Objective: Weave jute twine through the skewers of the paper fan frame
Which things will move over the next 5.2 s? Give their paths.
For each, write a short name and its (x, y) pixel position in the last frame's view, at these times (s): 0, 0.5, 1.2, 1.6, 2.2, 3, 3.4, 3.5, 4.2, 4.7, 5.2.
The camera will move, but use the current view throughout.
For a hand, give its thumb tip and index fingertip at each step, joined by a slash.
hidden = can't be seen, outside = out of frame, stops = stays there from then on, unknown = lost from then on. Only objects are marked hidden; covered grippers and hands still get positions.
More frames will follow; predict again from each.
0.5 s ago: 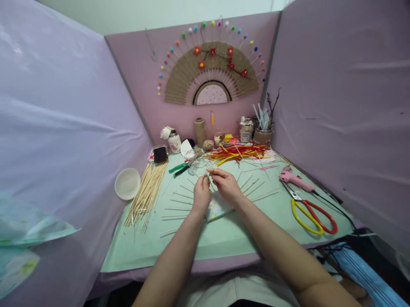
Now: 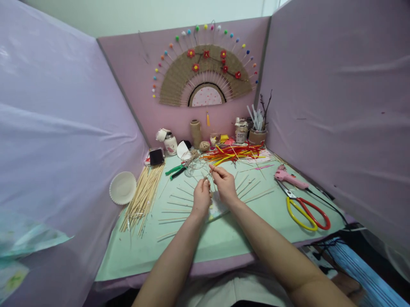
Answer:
jute twine tassel: (201, 179) (199, 180) (209, 183) (210, 186) (212, 186) (210, 189) (209, 193) (208, 193) (206, 189) stops
right hand: (211, 172)/(208, 165) (207, 173)/(207, 165) (207, 180)/(203, 178) (207, 178)/(205, 177) (207, 178)/(209, 184) (206, 181)/(207, 187) (203, 185)/(206, 193) (203, 186)/(206, 194) (203, 186)/(204, 190) (204, 181)/(202, 180) (203, 182)/(202, 181)

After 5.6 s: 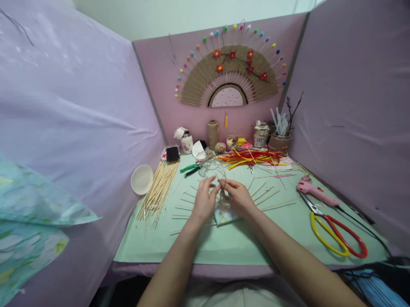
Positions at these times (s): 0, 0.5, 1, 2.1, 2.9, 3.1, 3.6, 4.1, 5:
jute twine tassel: (222, 190) (224, 199) (225, 203) (222, 176) (218, 173) (217, 174) (213, 181) (208, 186) (219, 186)
left hand: (219, 186)/(219, 177) (217, 194)/(222, 194) (217, 198)/(218, 201) (217, 183)/(213, 184) (219, 185)/(214, 184) (216, 185)/(215, 185) (213, 186)/(215, 187) (212, 191)/(210, 190) (203, 185)/(200, 179)
right hand: (221, 181)/(218, 183) (217, 192)/(215, 196) (216, 196)/(215, 201) (216, 182)/(213, 178) (217, 181)/(221, 184) (215, 180)/(217, 182) (217, 186)/(217, 190) (213, 191)/(211, 194) (213, 189)/(213, 188)

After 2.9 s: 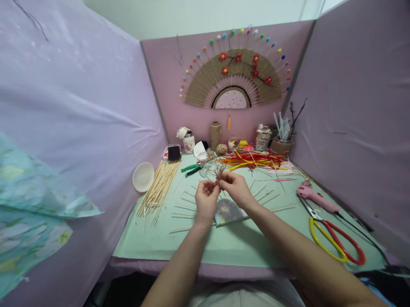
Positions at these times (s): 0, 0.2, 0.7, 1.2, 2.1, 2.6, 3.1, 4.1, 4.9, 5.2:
jute twine tassel: (219, 174) (218, 175) (214, 181) (209, 186) (220, 187) (220, 187) (221, 186) stops
left hand: (220, 186)/(215, 185) (217, 185)/(216, 185) (214, 187)/(216, 187) (213, 192)/(211, 190) (204, 185)/(201, 179) (209, 192)/(210, 192) (210, 193)/(214, 185) (201, 181)/(204, 184) (222, 195)/(219, 187) (223, 198)/(222, 193)
right hand: (219, 182)/(223, 185) (216, 181)/(218, 183) (218, 187)/(218, 191) (214, 191)/(211, 195) (214, 190)/(214, 189) stops

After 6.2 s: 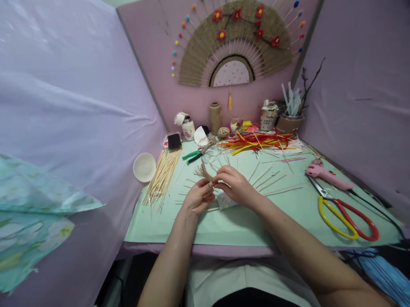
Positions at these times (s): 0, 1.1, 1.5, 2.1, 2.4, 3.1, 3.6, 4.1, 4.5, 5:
jute twine tassel: (205, 174) (212, 173) (213, 176) (222, 183) (229, 202) (206, 189) (210, 192) (209, 193) (208, 196) (202, 196)
left hand: (215, 182)/(208, 185) (220, 184)/(217, 181) (218, 188)/(216, 184) (221, 195)/(220, 189) (225, 203)/(220, 200) (216, 190)/(215, 190) (216, 192)/(215, 191) (214, 193)/(213, 192) (211, 198)/(213, 203) (211, 193)/(211, 193)
right hand: (215, 182)/(213, 184) (223, 174)/(220, 175) (218, 184)/(219, 186) (227, 183)/(228, 183) (221, 195)/(226, 200) (220, 188)/(222, 190) (219, 186)/(220, 188) (217, 188)/(220, 190) (216, 192)/(219, 194) (214, 192)/(215, 187)

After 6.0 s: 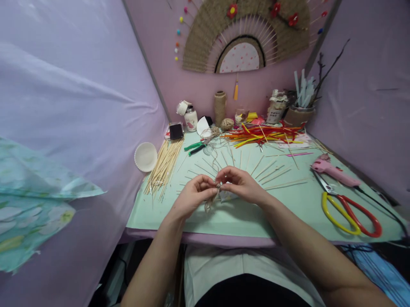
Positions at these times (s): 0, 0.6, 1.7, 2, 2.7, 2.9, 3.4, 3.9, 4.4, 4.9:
jute twine tassel: (212, 197) (214, 191) (211, 187) (215, 187) (217, 185) (217, 187) (212, 183) (199, 179) (194, 179) (201, 190)
left hand: (218, 189)/(215, 184) (218, 182)/(213, 174) (214, 177)/(210, 173) (215, 177)/(211, 173) (219, 180)/(217, 175) (220, 179)/(217, 176) (215, 175)/(211, 170) (203, 170)/(201, 165) (194, 170)/(193, 166) (202, 178)/(200, 175)
right hand: (220, 186)/(218, 180) (216, 182)/(219, 180) (228, 170)/(229, 166) (231, 174)/(227, 172) (222, 177)/(221, 179) (221, 176)/(221, 178) (221, 174)/(220, 175) (220, 174)/(218, 175) (232, 162)/(231, 165) (240, 175)/(235, 171)

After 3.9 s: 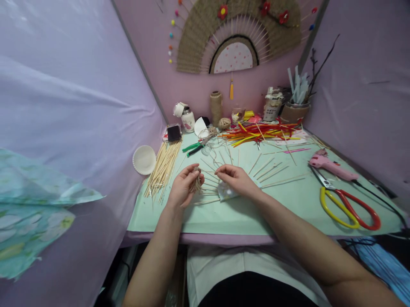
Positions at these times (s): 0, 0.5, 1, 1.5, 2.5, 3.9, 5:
jute twine tassel: (197, 180) (192, 180) (199, 191) (199, 208) (197, 213) (220, 221) (218, 200)
red and yellow scissors: (340, 201) (340, 201) (340, 201) (340, 200) hidden (315, 200) (314, 211)
left hand: (200, 171)/(198, 165) (191, 171)/(190, 167) (200, 179)/(197, 176) (198, 196)/(195, 191) (195, 202)/(193, 196) (223, 208)/(220, 205) (219, 200)/(218, 198)
right hand: (217, 174)/(216, 175) (229, 162)/(228, 165) (237, 174)/(233, 170) (337, 207)/(350, 212) unknown

